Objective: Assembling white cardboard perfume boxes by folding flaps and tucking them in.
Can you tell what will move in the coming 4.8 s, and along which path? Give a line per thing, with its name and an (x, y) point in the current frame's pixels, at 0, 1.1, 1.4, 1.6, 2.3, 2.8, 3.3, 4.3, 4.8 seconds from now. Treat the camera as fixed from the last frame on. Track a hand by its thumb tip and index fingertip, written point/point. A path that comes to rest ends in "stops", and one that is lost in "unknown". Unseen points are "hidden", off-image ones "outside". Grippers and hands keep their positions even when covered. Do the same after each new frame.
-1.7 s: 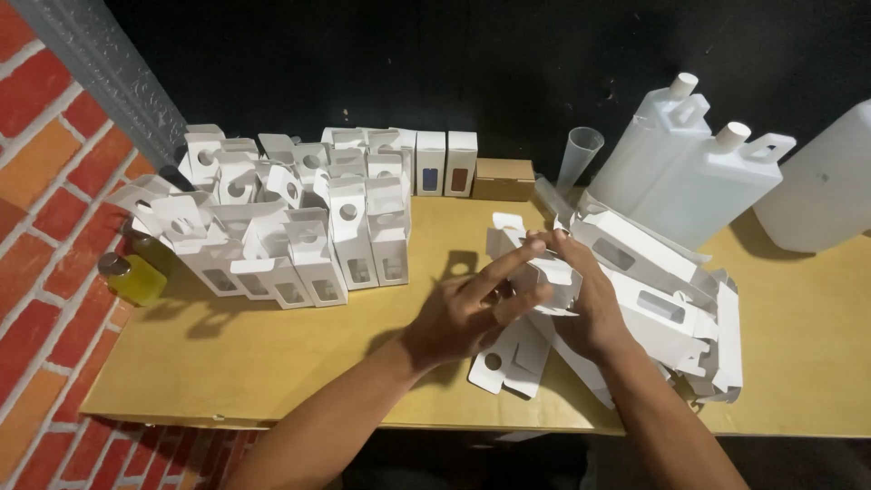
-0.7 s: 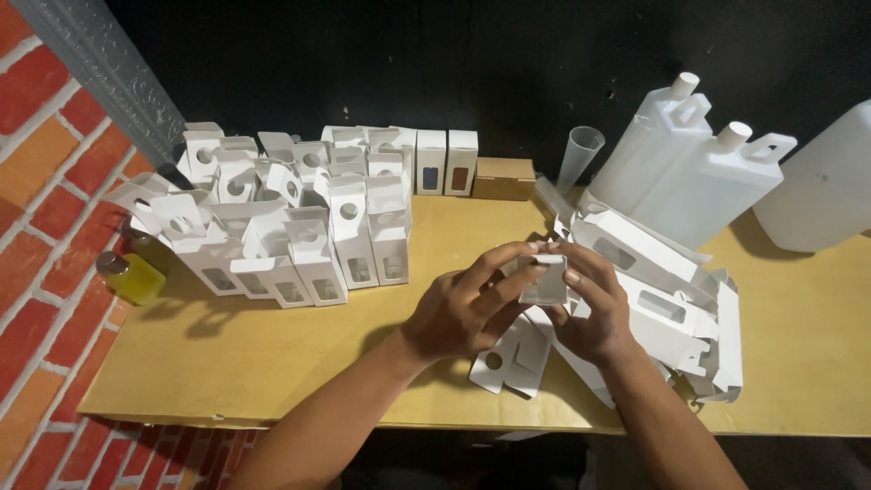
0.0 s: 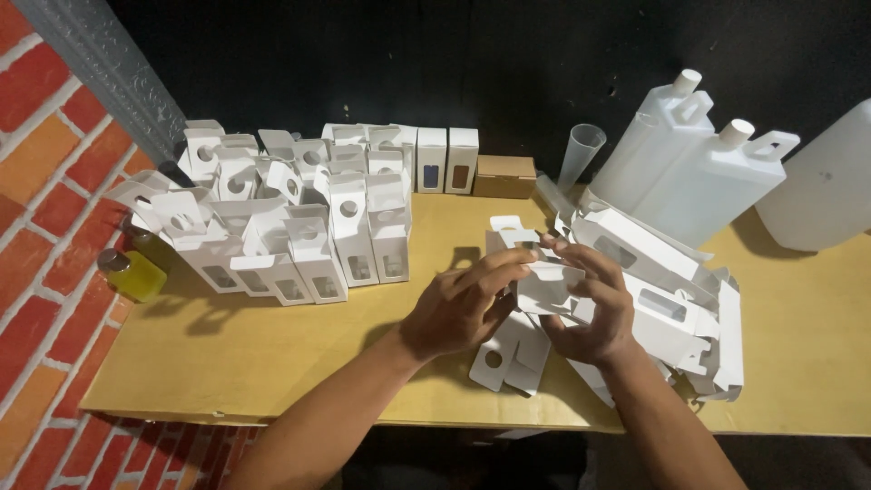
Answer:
white cardboard perfume box with window: (540, 276) (546, 258) (565, 253) (580, 247) (549, 265) (533, 284) (524, 281) (519, 252) (517, 251)
left hand: (514, 289)/(526, 272) (511, 309)/(529, 334) (528, 299)/(540, 320) (537, 318)/(542, 314) (536, 298)/(514, 257) (513, 286)/(528, 254) (503, 278)/(517, 260) (516, 279)/(531, 277) (530, 293)/(544, 288)
right hand: (532, 305)/(569, 286) (574, 290)/(586, 202) (586, 274)/(608, 202) (602, 265)/(633, 205) (531, 291)/(591, 218) (529, 294)/(568, 251) (547, 292)/(539, 283) (562, 290)/(568, 299) (569, 282)/(572, 292)

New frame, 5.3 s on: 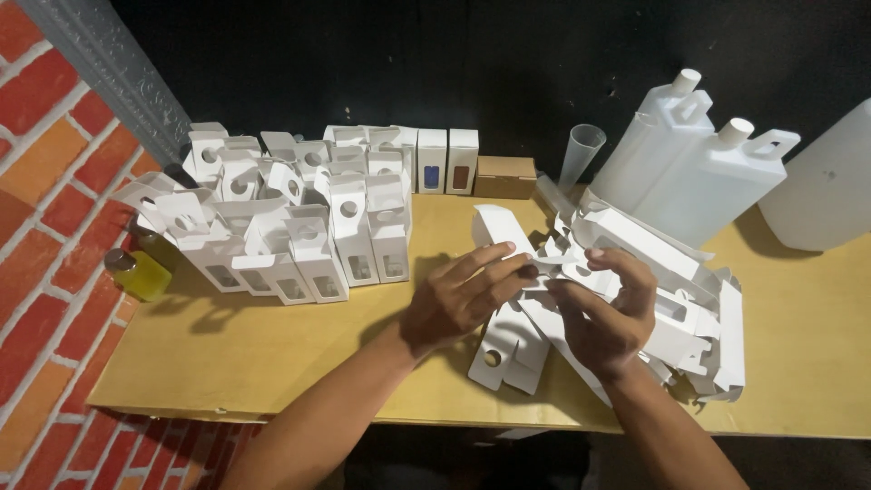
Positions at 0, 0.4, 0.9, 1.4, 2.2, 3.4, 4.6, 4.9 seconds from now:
white cardboard perfume box with window: (516, 249) (518, 253) (530, 269) (533, 273) (527, 270) (527, 275) (497, 294) (496, 294)
left hand: (514, 281)/(527, 275) (519, 287)/(534, 279) (509, 284)/(525, 269) (514, 288)/(525, 269) (505, 283)/(515, 264) (526, 307)/(514, 257) (493, 243)/(476, 230) (493, 242)/(476, 226)
right hand: (556, 279)/(555, 285) (558, 277)/(560, 291) (563, 286)/(542, 288) (562, 289)/(531, 281) (536, 308)/(570, 266) (540, 302)/(561, 245) (528, 312)/(512, 274) (526, 312)/(512, 274)

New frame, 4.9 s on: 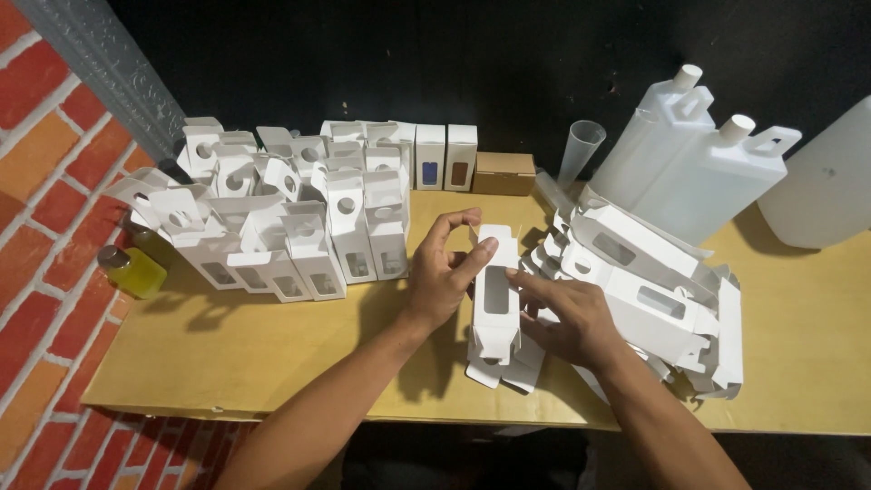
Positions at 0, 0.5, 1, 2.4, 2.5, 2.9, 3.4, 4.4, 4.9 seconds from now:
white cardboard perfume box with window: (495, 293) (504, 278) (534, 272) (538, 277) (538, 277) (516, 265) (524, 245) (541, 255) (538, 265)
left hand: (493, 241)/(476, 224) (506, 263)/(470, 206) (522, 299)/(499, 244) (515, 300)/(528, 266) (515, 295)/(528, 266) (514, 281)/(506, 234) (496, 263)/(477, 204) (505, 257)/(529, 233) (519, 279)/(528, 244)
right hand: (526, 311)/(512, 272) (530, 291)/(553, 231) (540, 306)/(549, 254) (535, 285)/(558, 253) (533, 286)/(556, 254) (523, 296)/(563, 246) (542, 278)/(585, 230) (548, 274)/(575, 256) (543, 284)/(572, 267)

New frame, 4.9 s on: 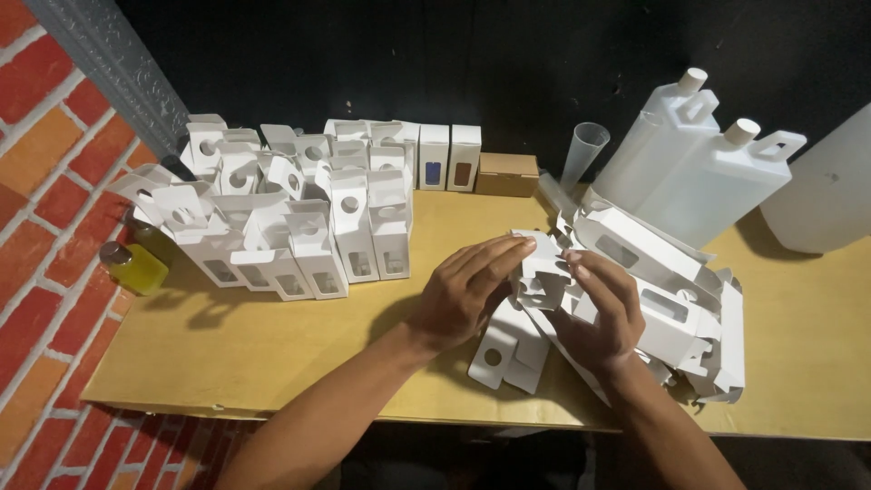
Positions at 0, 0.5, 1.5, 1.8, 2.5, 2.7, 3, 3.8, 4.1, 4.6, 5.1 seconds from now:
white cardboard perfume box with window: (540, 267) (534, 264) (530, 260) (516, 262) (515, 274) (518, 280) (521, 280) (519, 272) (520, 248) (532, 255) (542, 288)
left hand: (521, 280)/(530, 245) (515, 277)/(521, 245) (522, 287)/(491, 218) (503, 266)/(479, 208) (499, 240)/(488, 221) (504, 245)/(476, 211) (494, 244)/(472, 218) (501, 246)/(494, 219) (511, 277)/(494, 215) (525, 293)/(503, 215) (532, 296)/(526, 250)
right hand: (545, 285)/(574, 269) (546, 283)/(580, 267) (553, 301)/(572, 239) (556, 287)/(545, 248) (544, 290)/(537, 247) (545, 290)/(541, 245) (539, 284)/(531, 232) (545, 290)/(538, 251) (549, 273)/(536, 251) (559, 277)/(569, 248) (546, 321)/(566, 258)

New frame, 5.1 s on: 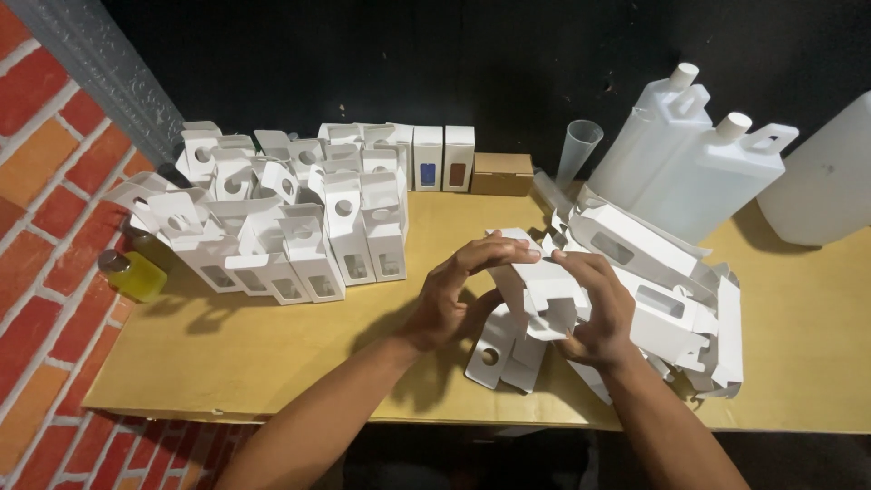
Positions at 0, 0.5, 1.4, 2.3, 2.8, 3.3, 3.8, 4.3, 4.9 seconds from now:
white cardboard perfume box with window: (536, 286) (533, 282) (521, 229) (537, 226) (528, 234) (525, 261) (523, 265) (547, 235) (546, 272)
left hand: (526, 294)/(518, 248) (525, 290)/(526, 253) (500, 267)/(469, 220) (518, 285)/(486, 245) (509, 263)/(515, 233) (512, 269)/(483, 216) (513, 275)/(487, 214) (522, 292)/(516, 230) (517, 285)/(528, 235)
right hand: (542, 318)/(560, 255) (533, 316)/(557, 258) (549, 270)/(565, 249) (540, 280)/(560, 225) (539, 281)/(560, 223) (552, 276)/(548, 223) (548, 274)/(541, 219) (541, 291)/(543, 243) (527, 287)/(542, 236)

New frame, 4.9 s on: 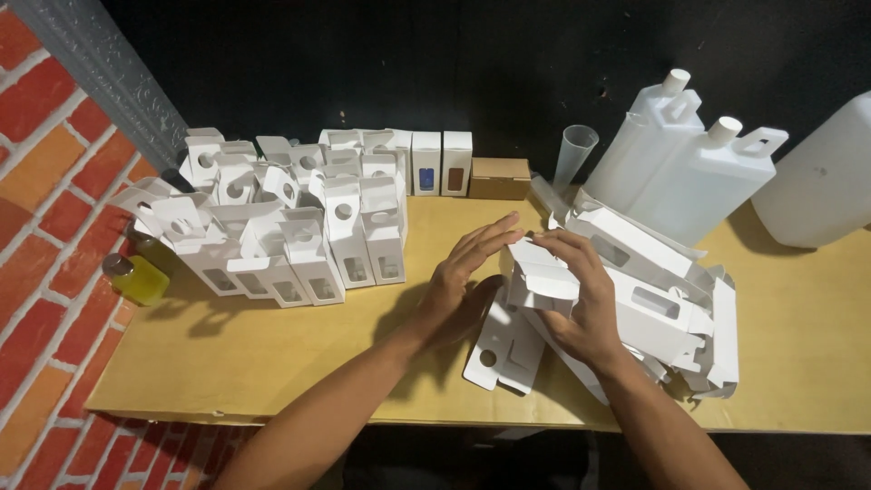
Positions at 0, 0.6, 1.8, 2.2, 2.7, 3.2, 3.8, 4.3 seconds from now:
white cardboard perfume box with window: (540, 272) (533, 246) (507, 269) (510, 266) (523, 253) (495, 245) (493, 248) (493, 252)
left hand: (511, 285)/(522, 236) (515, 289)/(512, 225) (487, 262)/(492, 252) (486, 262)/(492, 240) (495, 273)/(499, 238) (509, 272)/(482, 216) (477, 248)/(444, 188) (476, 242)/(458, 200)
right hand: (522, 288)/(536, 237) (524, 283)/(533, 245) (577, 362)/(498, 316) (567, 304)/(507, 309) (600, 273)/(528, 277) (541, 278)/(539, 263) (561, 298)/(538, 240) (504, 334)/(516, 255)

